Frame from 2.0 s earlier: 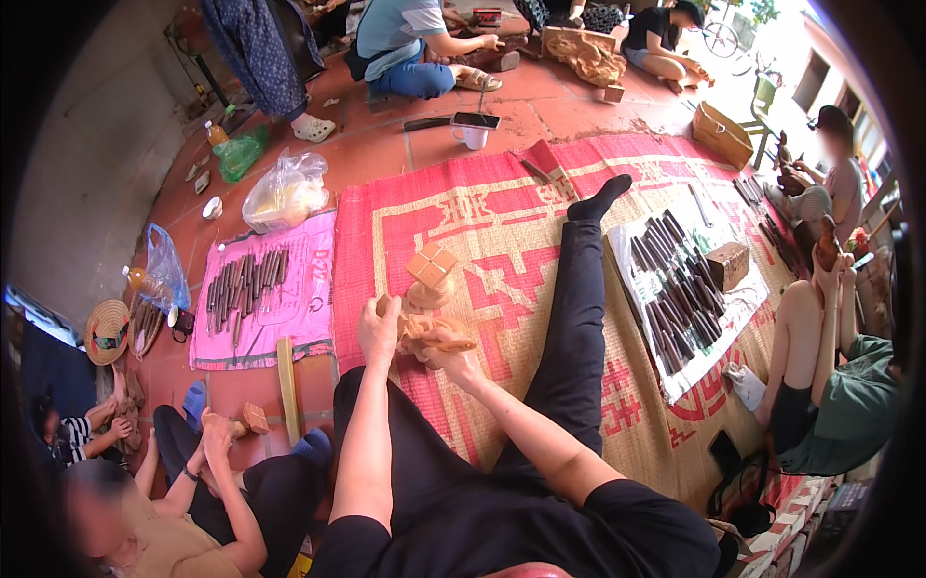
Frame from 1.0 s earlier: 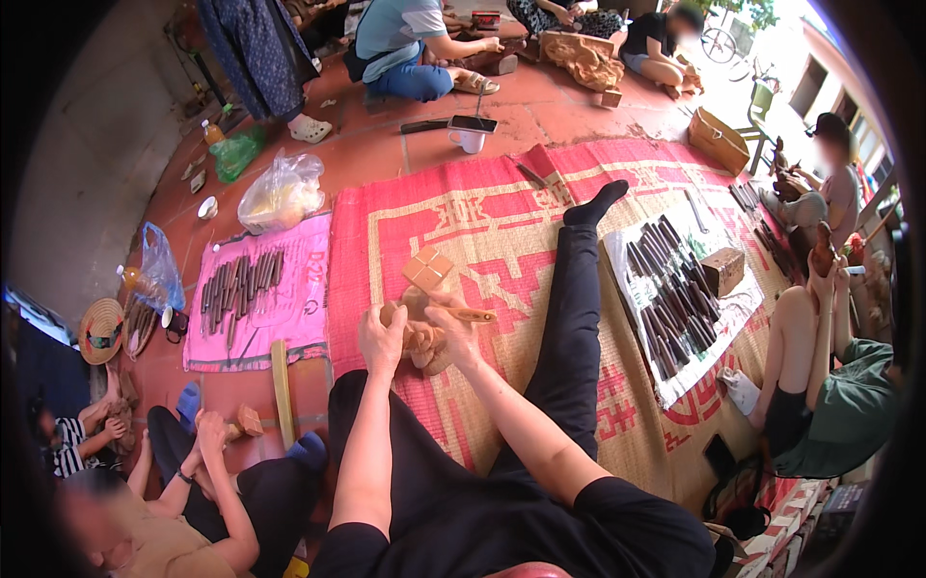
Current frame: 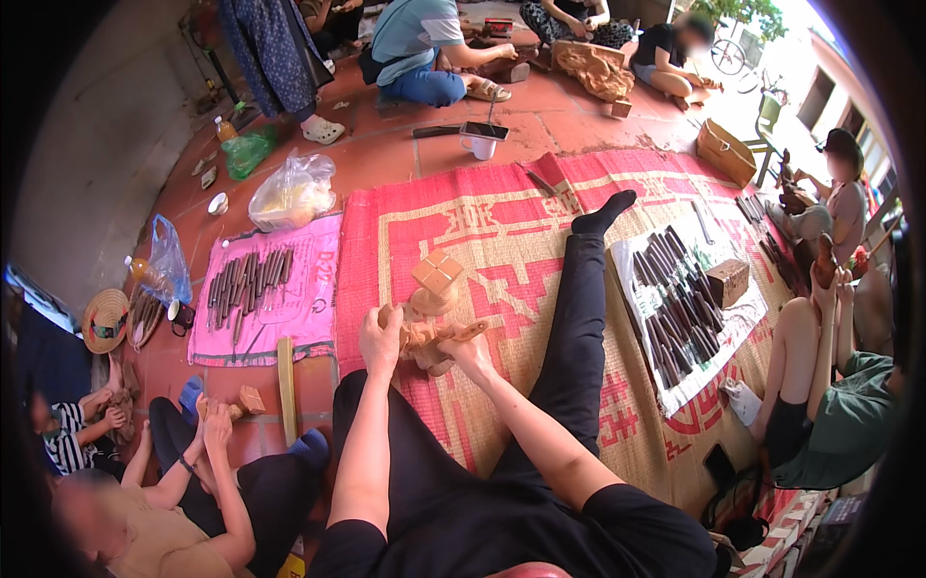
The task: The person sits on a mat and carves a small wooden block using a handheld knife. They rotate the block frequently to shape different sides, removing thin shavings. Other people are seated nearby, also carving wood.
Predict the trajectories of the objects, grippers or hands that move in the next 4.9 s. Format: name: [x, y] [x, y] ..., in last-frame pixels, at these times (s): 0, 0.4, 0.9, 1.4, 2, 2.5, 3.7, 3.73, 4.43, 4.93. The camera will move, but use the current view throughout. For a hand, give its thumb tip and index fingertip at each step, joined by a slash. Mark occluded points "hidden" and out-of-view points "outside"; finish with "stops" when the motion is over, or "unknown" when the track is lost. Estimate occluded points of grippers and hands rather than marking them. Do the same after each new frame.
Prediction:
carved wooden statuette with a square block end: [421, 344] [423, 346] [427, 342] [423, 345] [425, 341] [428, 344] [445, 349] stops
flat brush with a wooden handle: [460, 335] [465, 329] [475, 325] [469, 332] [468, 348] [466, 333] [516, 371] [515, 371] [524, 369] [482, 356]
left hand: [399, 311]/[386, 313] [405, 310]/[391, 312] [411, 309]/[392, 309] [410, 310]/[392, 312] [405, 308]/[389, 309] [415, 306]/[395, 309] [424, 375]/[461, 327] [424, 373]/[459, 324] [445, 365]/[423, 311] [454, 356]/[421, 311]
right hand: [439, 342]/[439, 331] [439, 336]/[438, 327] [448, 324]/[448, 316] [439, 327]/[439, 317] [441, 349]/[438, 339] [436, 332]/[437, 320] [495, 371]/[495, 363] [495, 372]/[496, 364] [504, 365]/[505, 355] [453, 365]/[451, 354]

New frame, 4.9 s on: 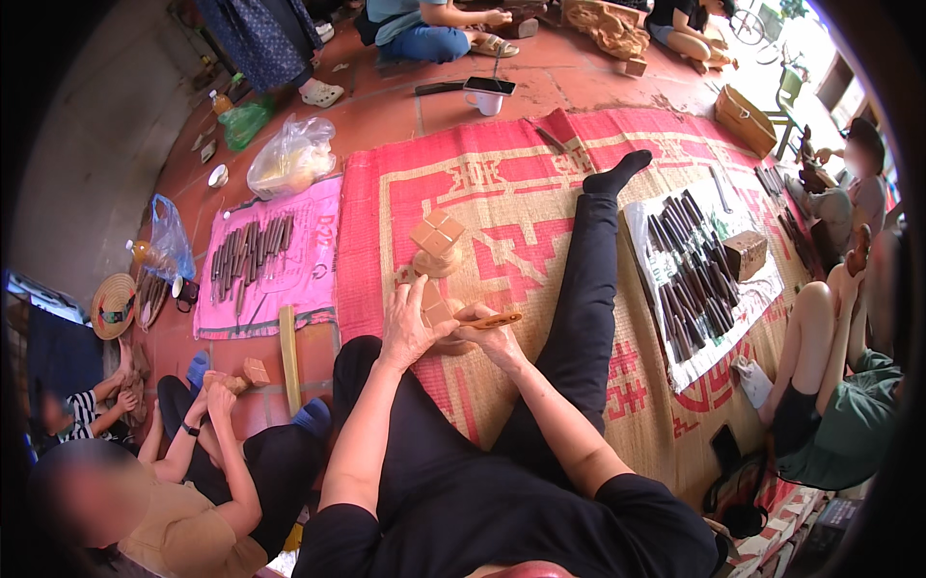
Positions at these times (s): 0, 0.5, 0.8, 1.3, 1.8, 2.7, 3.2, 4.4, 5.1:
flat brush with a wooden handle: [485, 322] [472, 316] [465, 323] [480, 294] [490, 292] [500, 299] [492, 316] [504, 294] [496, 311]
left hand: [456, 323]/[421, 275] [438, 311]/[407, 269] [444, 311]/[415, 267] [446, 314]/[418, 270] [448, 321]/[421, 275] [457, 326]/[431, 280] stops
right hand: [454, 332]/[453, 320] [446, 321]/[447, 310] [446, 328]/[447, 319] [457, 303]/[458, 295] [468, 297]/[471, 294] [483, 303]/[486, 296] [463, 331]/[468, 323] [486, 299]/[487, 294] [480, 307]/[482, 304]

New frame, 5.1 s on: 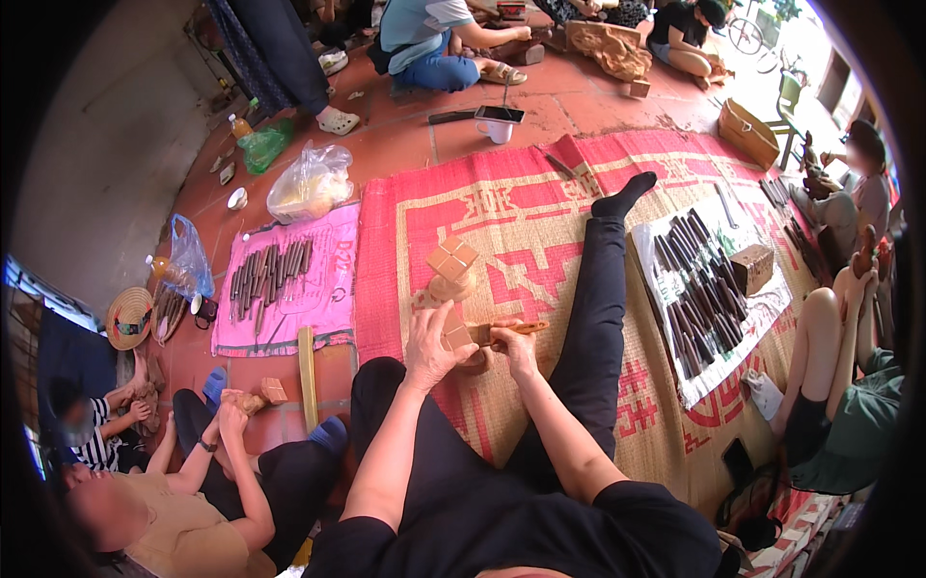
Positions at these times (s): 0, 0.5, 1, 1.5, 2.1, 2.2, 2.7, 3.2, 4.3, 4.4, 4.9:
flat brush with a wooden handle: [508, 331] [500, 326] [505, 330] [499, 326] [499, 321] [500, 327] [502, 322] [505, 325] [496, 319] [502, 324] [496, 316]

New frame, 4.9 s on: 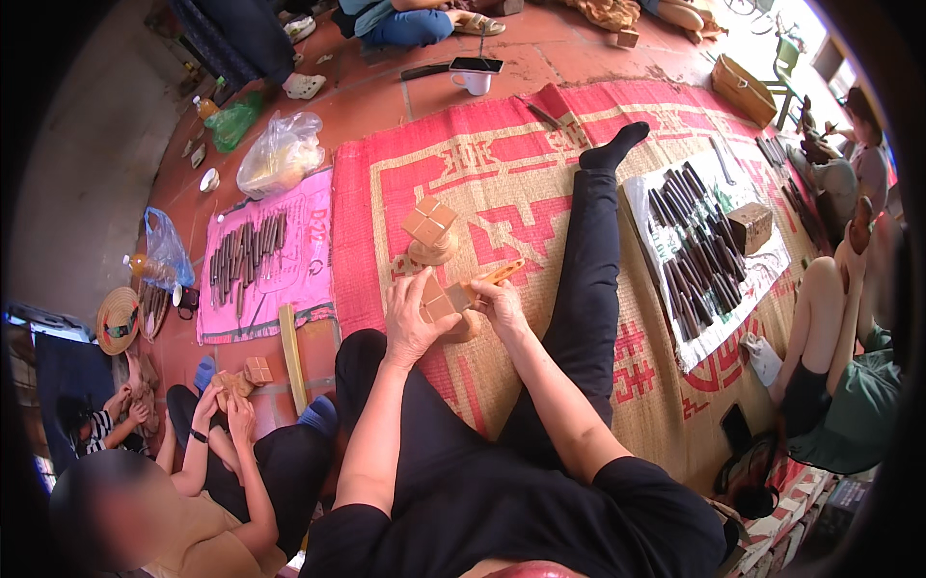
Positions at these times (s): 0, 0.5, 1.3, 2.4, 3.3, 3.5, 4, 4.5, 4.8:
carved wooden statuette with a square block end: [449, 312] [450, 312] [448, 313] [448, 311] [454, 314] [451, 317] [445, 308] [427, 327] [423, 331]
left hand: [462, 318]/[429, 270] [462, 318]/[430, 270] [461, 317]/[430, 270] [460, 316]/[430, 270] [466, 304]/[423, 269] [456, 308]/[429, 269] [454, 317]/[421, 266] [421, 330]/[378, 287] [418, 340]/[376, 297]
right hand: [476, 282]/[478, 281] [474, 283]/[476, 283] [474, 287]/[475, 289] [472, 292]/[476, 293] [471, 281]/[472, 284] [477, 276]/[478, 281] [473, 290]/[475, 294] [467, 294]/[468, 296] [455, 293]/[459, 292]

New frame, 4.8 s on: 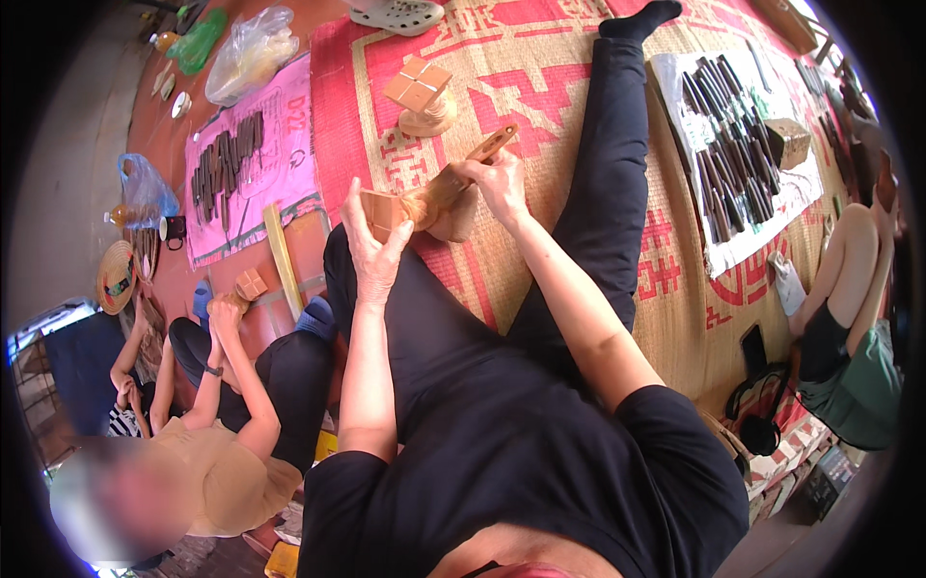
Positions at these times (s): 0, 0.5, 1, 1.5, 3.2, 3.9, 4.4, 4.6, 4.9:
carved wooden statuette with a square block end: [415, 211] [415, 209] [422, 203] [440, 201] [464, 207] [468, 192] [450, 192] [448, 191] [467, 186]
flat brush with a wooden handle: [472, 162] [449, 168] [479, 156] [475, 149] [505, 145] [541, 158] [538, 163] [529, 167] [531, 174]
left hand: [410, 222]/[357, 178] [413, 212]/[362, 173] [427, 207]/[376, 166] [444, 208]/[400, 162] [431, 212]/[395, 186] [450, 185]/[449, 165] [431, 158]/[435, 152] [431, 175]/[409, 154] [475, 189]/[438, 148]
right hand: [453, 165]/[458, 164] [439, 178]/[442, 174] [463, 158]/[469, 159] [454, 157]/[461, 157] [495, 151]/[501, 145] [527, 156]/[534, 159] [529, 158]/[534, 159] [517, 167]/[522, 165] [511, 175]/[521, 173]

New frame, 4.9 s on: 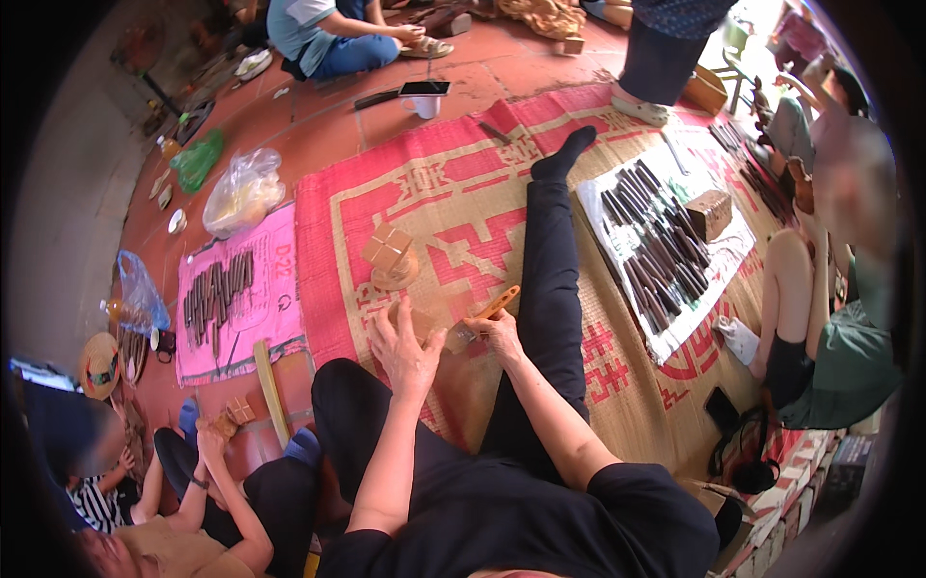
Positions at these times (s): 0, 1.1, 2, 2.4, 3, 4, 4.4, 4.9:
carved wooden statuette with a square block end: [431, 332] [431, 316] [424, 320] [422, 315] [398, 342] [383, 348] stops
flat brush with a wooden handle: [485, 316] [480, 301] [466, 301] [466, 298] [467, 309] [431, 310] [453, 298] [450, 302]
left hand: [439, 335]/[406, 302] [429, 316]/[406, 288] [428, 320]/[410, 294] [428, 319]/[411, 295] [392, 335]/[380, 313] [364, 352]/[350, 331] stops
right hand: [468, 319]/[476, 317] [460, 307]/[468, 303] [448, 308]/[453, 306] [446, 306]/[451, 302] [451, 314]/[454, 314] [413, 320]/[413, 315] [434, 307]/[436, 300] [434, 311]/[436, 304]

